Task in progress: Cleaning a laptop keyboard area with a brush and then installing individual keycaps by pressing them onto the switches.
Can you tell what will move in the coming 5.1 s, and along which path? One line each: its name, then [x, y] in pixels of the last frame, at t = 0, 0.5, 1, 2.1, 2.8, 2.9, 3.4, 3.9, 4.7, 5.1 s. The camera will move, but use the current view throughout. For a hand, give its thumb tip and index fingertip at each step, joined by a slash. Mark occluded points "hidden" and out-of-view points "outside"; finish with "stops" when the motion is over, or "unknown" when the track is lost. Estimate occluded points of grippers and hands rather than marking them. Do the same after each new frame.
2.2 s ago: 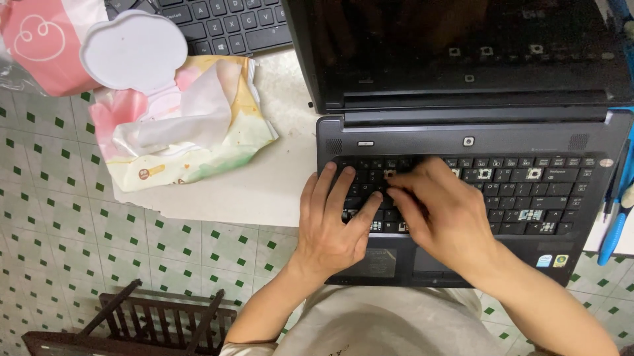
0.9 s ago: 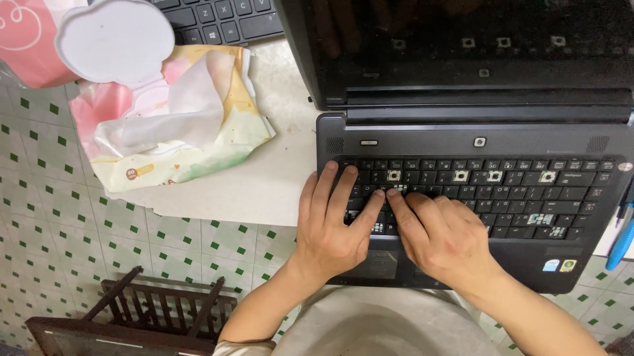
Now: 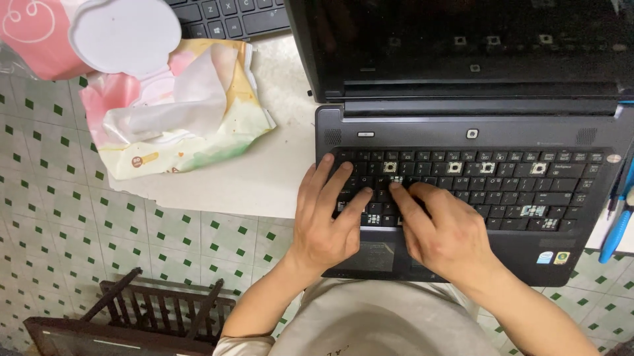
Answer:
left hand: [353, 206]/[373, 191] [349, 202]/[369, 192] [362, 204]/[375, 186] [367, 216]/[380, 186] [364, 219]/[377, 189] [363, 220]/[377, 191] [357, 223]/[376, 191] [360, 223]/[380, 193] [339, 228]/[360, 194] [363, 224]/[380, 193]
right hand: [412, 208]/[393, 187] [398, 211]/[380, 187] [418, 210]/[400, 191] [467, 221]/[446, 208] [505, 237]/[485, 226] [511, 239]/[489, 228] [526, 234]/[509, 224] [520, 230]/[505, 221] stops

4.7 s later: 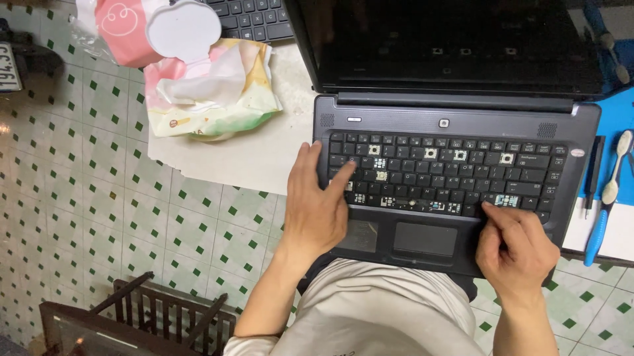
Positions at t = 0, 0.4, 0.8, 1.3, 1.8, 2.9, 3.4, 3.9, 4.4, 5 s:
left hand: [332, 195]/[350, 162] [353, 194]/[368, 163] [354, 198]/[371, 166] [354, 197]/[370, 164] [344, 197]/[365, 160] [351, 177]/[350, 167] [349, 175]/[357, 167] [346, 174]/[352, 167] stops

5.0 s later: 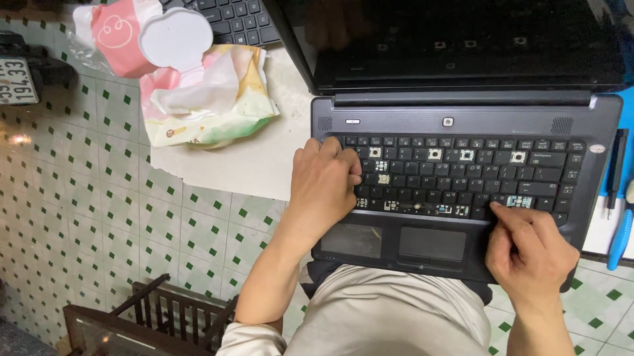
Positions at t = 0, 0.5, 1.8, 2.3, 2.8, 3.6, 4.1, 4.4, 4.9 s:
black keycap: hidden hidden hidden hidden hidden [464, 267] [485, 288] [466, 274] [450, 257]
blue and white toothbrush: [628, 200] [628, 200] [628, 200] [628, 200] [628, 200] [628, 200] [628, 200] outside outside
left hand: [347, 176]/[354, 176] [329, 187]/[353, 172] [353, 177]/[355, 174] [331, 187]/[331, 178] [377, 237]/[381, 233] [455, 261]/[470, 254] [474, 291]/[498, 275] [456, 283]/[489, 263] [448, 269]/[464, 244]
right hand: [519, 219]/[495, 206] [517, 220]/[494, 205] [516, 219]/[496, 205] [516, 220]/[495, 205] [410, 246]/[404, 227] [472, 264]/[471, 275] [575, 256]/[571, 258] [623, 211]/outside outside

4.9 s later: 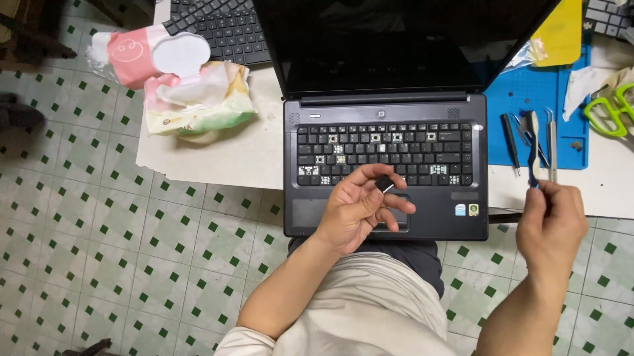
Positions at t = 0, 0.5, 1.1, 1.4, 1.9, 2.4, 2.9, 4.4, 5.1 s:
black keycap: [384, 184] [391, 190] [393, 194] [392, 195] [390, 196] [389, 196] [409, 180] [429, 141] [428, 139]
blue and white toothbrush: [533, 150] [468, 224] [460, 230] [460, 229] [437, 233] [445, 221] [566, 139] [551, 108] [551, 108]
long silver tweezers: [552, 149] [552, 149] [552, 149] [552, 149] [552, 149] [552, 149] hidden [490, 202] [475, 214]
left hand: [384, 192]/[393, 174] [390, 197]/[398, 180] [392, 203]/[400, 188] [392, 204]/[399, 188] [390, 204]/[398, 188] [390, 205]/[399, 188] [409, 185]/[415, 174] [430, 149]/[436, 132] [426, 146]/[435, 131]
right hand: [537, 193]/[537, 187] [482, 246]/[480, 228] [474, 253]/[476, 239] [473, 252]/[475, 239] [456, 251]/[456, 244] [462, 243]/[462, 243] [563, 168]/[568, 160] [511, 212]/[505, 221] [477, 223]/[502, 204]

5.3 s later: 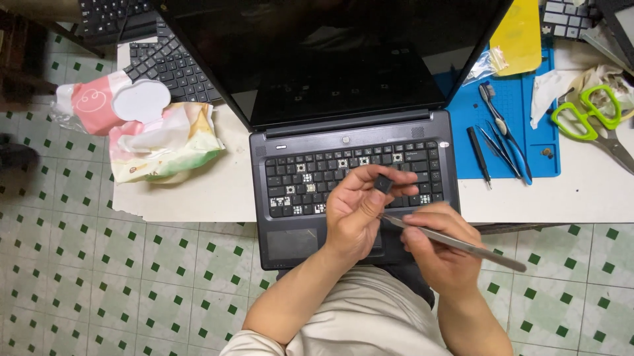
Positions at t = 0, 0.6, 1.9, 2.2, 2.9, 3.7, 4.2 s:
black keycap: [382, 184] [385, 199] [387, 207] [387, 207] [391, 210] [395, 216] [396, 215]
long silver tweezers: [454, 243] [465, 242] [475, 256] [475, 257] [472, 263] [469, 268] [463, 268]
left hand: [380, 193]/[390, 174] [383, 204]/[389, 188] [383, 211]/[390, 196] [384, 211]/[392, 195] [388, 218]/[398, 200] [393, 222]/[404, 208] [392, 218]/[401, 204]
right hand: [409, 227]/[407, 219] [421, 231]/[434, 230] [423, 231]/[435, 234] [425, 233]/[437, 235] [424, 236]/[434, 233] [424, 242]/[435, 242] [410, 238]/[423, 245]

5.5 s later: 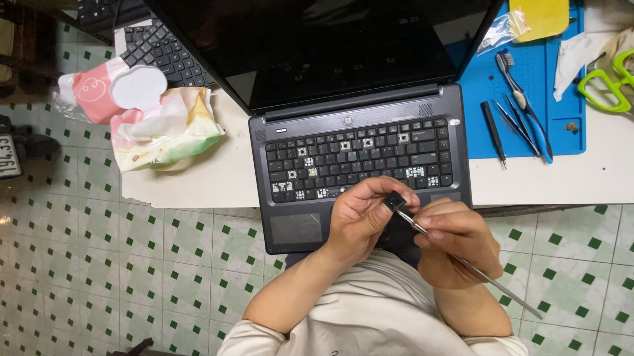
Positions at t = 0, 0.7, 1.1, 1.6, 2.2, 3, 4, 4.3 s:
black keycap: [393, 202] [393, 202] [393, 204] [394, 205] [395, 205] [391, 206] [319, 198] [267, 207]
long silver tweezers: [466, 263] [472, 262] [471, 269] [468, 271] [463, 273] [458, 268] [555, 112] [515, 112]
left hand: [390, 204]/[400, 189] [390, 205]/[399, 189] [389, 210]/[402, 195] [388, 211]/[403, 196] [389, 211]/[404, 196] [389, 211]/[403, 196] [312, 206]/[323, 190] [263, 214]/[271, 197]
right hand: [413, 230]/[425, 237] [419, 227]/[431, 234] [427, 235]/[435, 238] [424, 234]/[434, 237] [417, 239]/[425, 241] [418, 230]/[427, 233] [557, 137]/[566, 124] [506, 151]/[499, 144]

